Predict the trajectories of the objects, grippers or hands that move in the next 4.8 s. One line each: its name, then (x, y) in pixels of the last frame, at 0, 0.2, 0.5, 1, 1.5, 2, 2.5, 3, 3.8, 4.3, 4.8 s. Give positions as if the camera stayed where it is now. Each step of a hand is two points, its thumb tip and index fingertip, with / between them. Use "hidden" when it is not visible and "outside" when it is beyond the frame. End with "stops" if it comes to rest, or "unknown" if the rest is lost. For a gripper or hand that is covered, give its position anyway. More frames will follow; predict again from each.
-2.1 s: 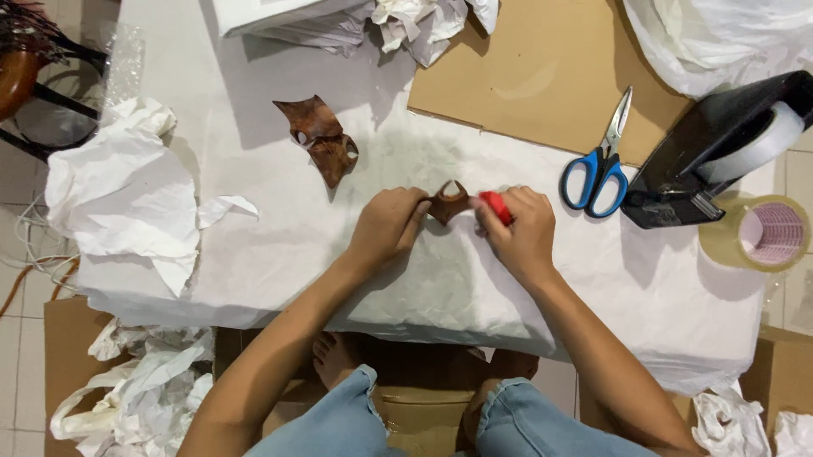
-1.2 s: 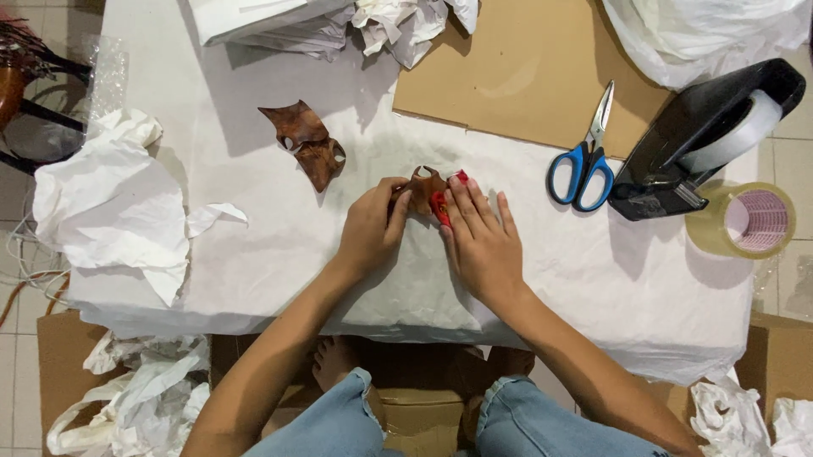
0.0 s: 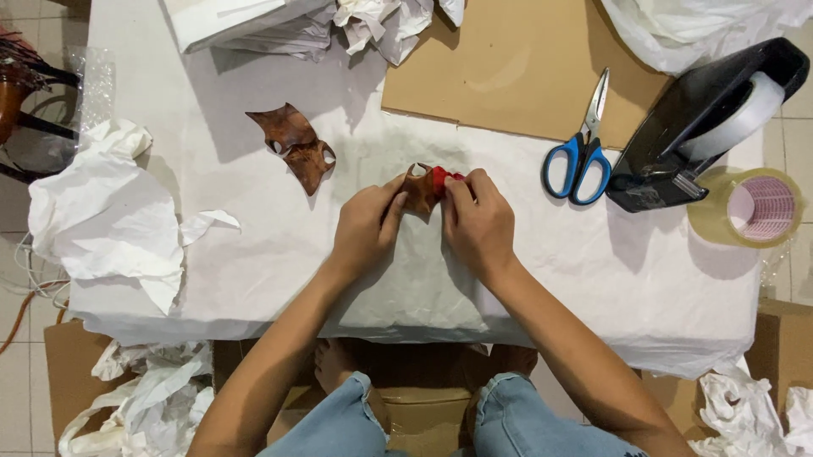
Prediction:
brown leather piece: (418, 190) (420, 191) (420, 194) (413, 195) (412, 189) (416, 179) (431, 193) (432, 188) (441, 203) (427, 209) (428, 195)
red patterned cloth: (443, 180) (450, 183) (434, 175) (431, 180) (445, 197) (467, 175) (466, 182) (463, 161) (478, 166) (439, 202) (488, 164)
left hand: (404, 195)/(409, 175) (404, 194)/(406, 177) (406, 195)/(408, 180) (399, 196)/(404, 180) (395, 182)/(398, 179) (421, 182)/(407, 172) (439, 203)/(424, 141) (435, 192)/(431, 158) (440, 208)/(439, 181) (428, 214)/(423, 185) (429, 201)/(417, 183)
right hand: (449, 185)/(449, 188) (459, 188)/(458, 189) (446, 182)/(443, 169) (434, 185)/(435, 175) (434, 195)/(454, 191) (475, 163)/(476, 153) (436, 191)/(439, 179) (470, 149)/(467, 136) (456, 158)/(476, 168) (445, 191)/(435, 172) (491, 153)/(501, 174)

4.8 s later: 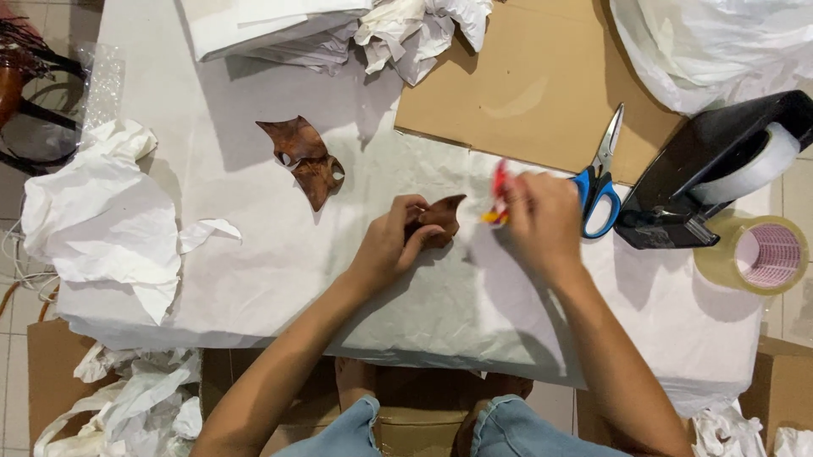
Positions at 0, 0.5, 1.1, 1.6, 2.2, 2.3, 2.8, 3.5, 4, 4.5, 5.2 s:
brown leather piece: (437, 221) (438, 215) (425, 210) (426, 212) (427, 189) (430, 191) (435, 194) (428, 200) (425, 222) (433, 207) (435, 195)
red patterned cloth: (499, 194) (456, 200) (452, 206) (453, 224) (431, 214) (431, 216) (441, 212) (436, 223) (452, 211) (485, 196) (476, 207)
left hand: (438, 228)/(427, 209) (435, 221)/(422, 205) (416, 209)/(419, 181) (422, 212)/(416, 184) (403, 203)/(430, 180) (405, 203)/(432, 182) (416, 208)/(430, 183) (400, 201)/(422, 190) (422, 210)/(433, 205) (423, 205)/(424, 216) (407, 197)/(418, 199)
right hand: (503, 183)/(512, 205) (447, 216)/(437, 206) (464, 196)/(434, 201) (454, 200)/(437, 222) (431, 226)/(432, 215) (431, 225)/(433, 215) (423, 229)/(433, 220) (440, 219)/(449, 219) (440, 206)/(449, 190) (471, 184)/(482, 176) (469, 212)/(478, 190)

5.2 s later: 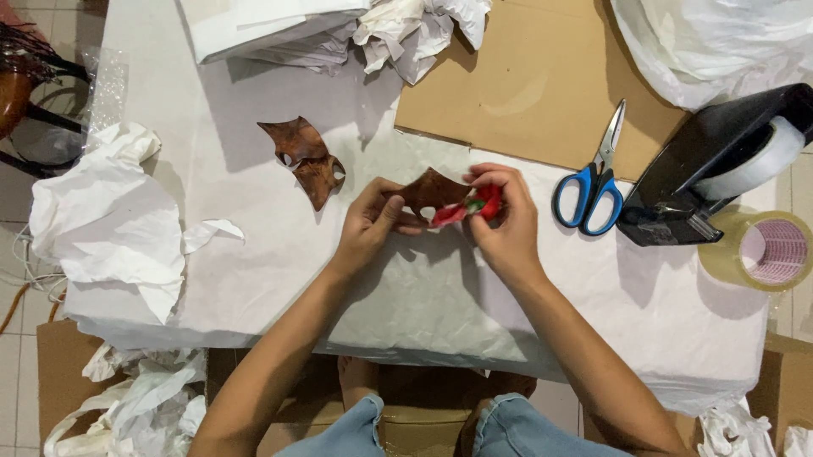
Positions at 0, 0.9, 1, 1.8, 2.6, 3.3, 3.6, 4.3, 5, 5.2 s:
brown leather piece: (431, 194) (427, 202) (426, 193) (427, 205) (390, 207) (285, 150) stops
red patterned cloth: (473, 206) (472, 218) (454, 225) (440, 203) (472, 195) (466, 200) (465, 201) (493, 222) (460, 256) (473, 258)
left hand: (402, 196)/(414, 198) (399, 194)/(414, 188) (390, 185)/(421, 176) (422, 219)/(419, 210) (381, 220)/(379, 193) (278, 164)/(264, 161) (276, 161)/(270, 159) (220, 173)/(244, 197) (444, 246)/(416, 258) (468, 255)/(444, 261)
right hand: (466, 210)/(474, 189) (448, 220)/(460, 203) (457, 214)/(455, 220) (438, 220)/(424, 191) (491, 186)/(480, 173) (481, 191)/(471, 181) (481, 190)/(470, 180) (495, 207)/(487, 217) (460, 244)/(468, 249) (459, 250)/(467, 247)

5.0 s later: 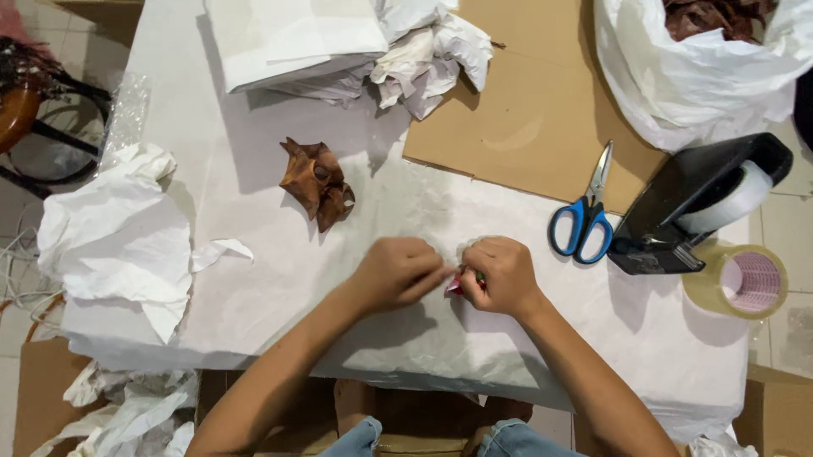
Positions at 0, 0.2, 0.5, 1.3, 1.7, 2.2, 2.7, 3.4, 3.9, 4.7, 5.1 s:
red patterned cloth: (462, 279) (475, 281) (469, 269) hidden hidden (639, 86) (660, 53) (750, 39) (527, 253) (495, 249) (489, 227)
brown leather piece: hidden hidden hidden hidden hidden hidden hidden (696, 11) (488, 235) (482, 242) (482, 253)
left hand: (452, 268)/(423, 279) (473, 277)/(449, 283) (460, 261)/(442, 269) (463, 251)/(457, 268) (465, 252)/(457, 268) (466, 249)/(457, 265) (462, 250)/(453, 265) (460, 244)/(450, 263) (477, 280)/(469, 245) (478, 274)/(476, 278) (478, 278)/(473, 279)
right hand: (463, 268)/(470, 273) (462, 274)/(469, 271) (460, 260)/(467, 259) (645, 135)/(637, 123) (678, 92)/(674, 64) (642, 96)/(621, 98) (642, 68)/(662, 32) (693, 25)/(720, 18) (492, 246)/(500, 235) (485, 248)/(487, 237) (481, 225)/(480, 216)

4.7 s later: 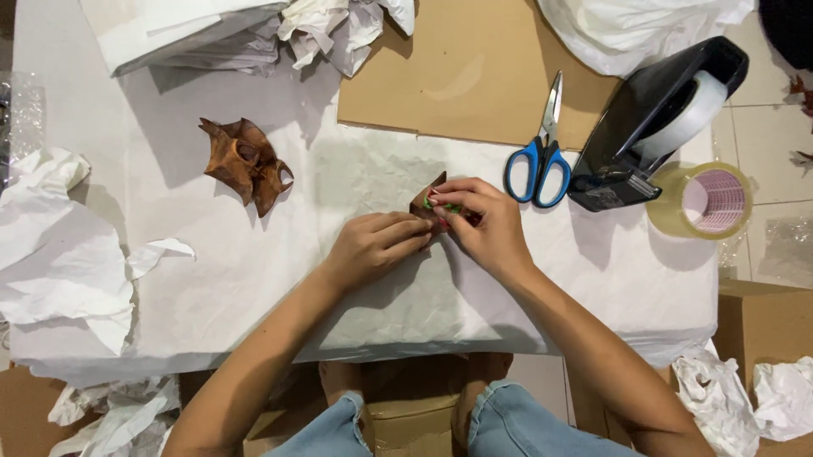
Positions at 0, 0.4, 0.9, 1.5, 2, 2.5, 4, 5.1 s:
red patterned cloth: (445, 208) (438, 185) (457, 192) (439, 195) (444, 193) (438, 205) (459, 202) (458, 176)
right hand: (435, 209)/(434, 197) (430, 185)/(426, 175) (450, 187)/(440, 176) (454, 194)/(434, 192) (449, 204)/(431, 200) (450, 214)/(425, 207) (473, 211)/(438, 202) (469, 192)/(449, 175)

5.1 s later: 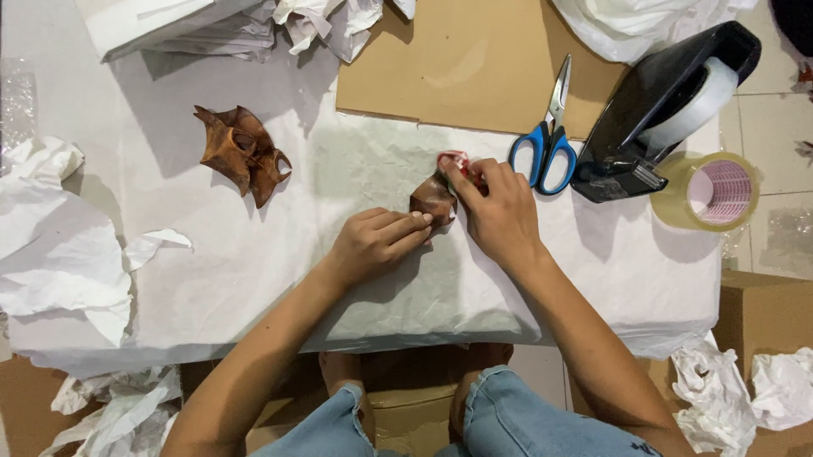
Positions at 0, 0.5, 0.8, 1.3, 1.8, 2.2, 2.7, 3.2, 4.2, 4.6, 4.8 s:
red patterned cloth: (457, 165) (456, 176) (446, 180) (471, 189) (466, 183) (465, 187) (464, 195) (441, 202) (446, 183) (491, 212) (436, 207)
right hand: (468, 182)/(448, 165) (462, 209)/(446, 192) (453, 217)/(438, 204) (435, 233)/(423, 194) (418, 232)/(422, 185) (413, 242)/(430, 175) (423, 255)/(431, 186) (436, 255)/(442, 174) (444, 224)/(470, 159) (491, 205)/(482, 192) (460, 208)/(445, 189)

